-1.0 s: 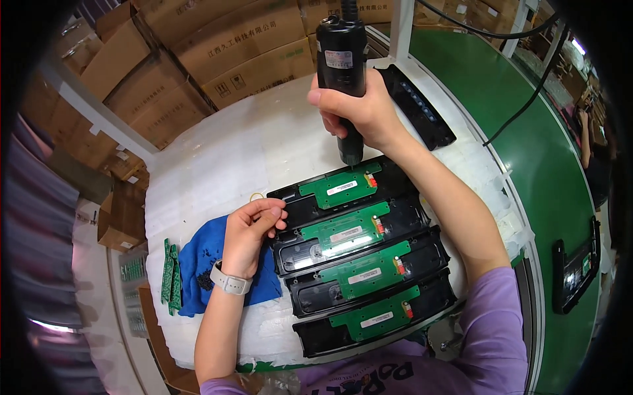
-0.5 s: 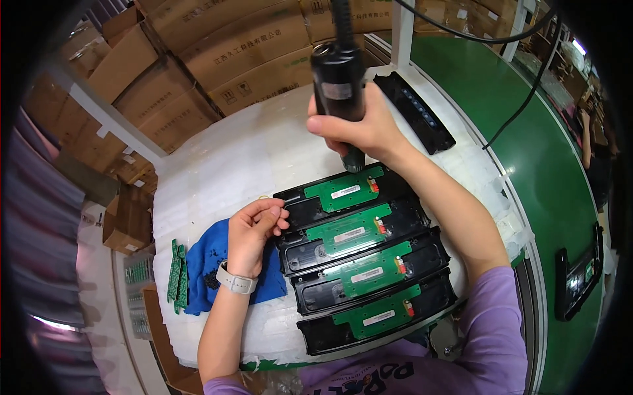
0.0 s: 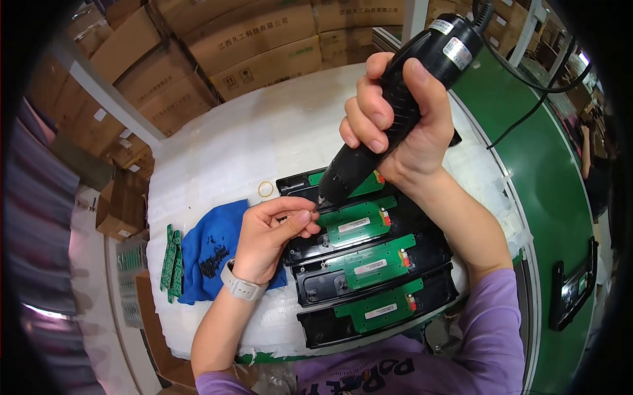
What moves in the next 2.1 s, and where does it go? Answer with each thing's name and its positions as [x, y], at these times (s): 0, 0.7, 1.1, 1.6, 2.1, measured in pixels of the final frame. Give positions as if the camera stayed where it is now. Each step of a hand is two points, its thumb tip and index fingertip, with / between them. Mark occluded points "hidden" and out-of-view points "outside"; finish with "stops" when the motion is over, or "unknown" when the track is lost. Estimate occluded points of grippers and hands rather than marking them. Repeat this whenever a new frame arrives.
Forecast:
black electric screwdriver: [399, 107] [383, 114] [352, 84] [326, 88] [327, 96]
left hand: [306, 215]/[311, 202] [311, 218]/[314, 207] [277, 197]/[287, 190] [281, 187]/[295, 195] [294, 198]/[300, 192]
right hand: [418, 59]/[376, 70] [393, 61]/[363, 78] [317, 86]/[323, 95] [296, 93]/[306, 100] [291, 112]/[307, 117]

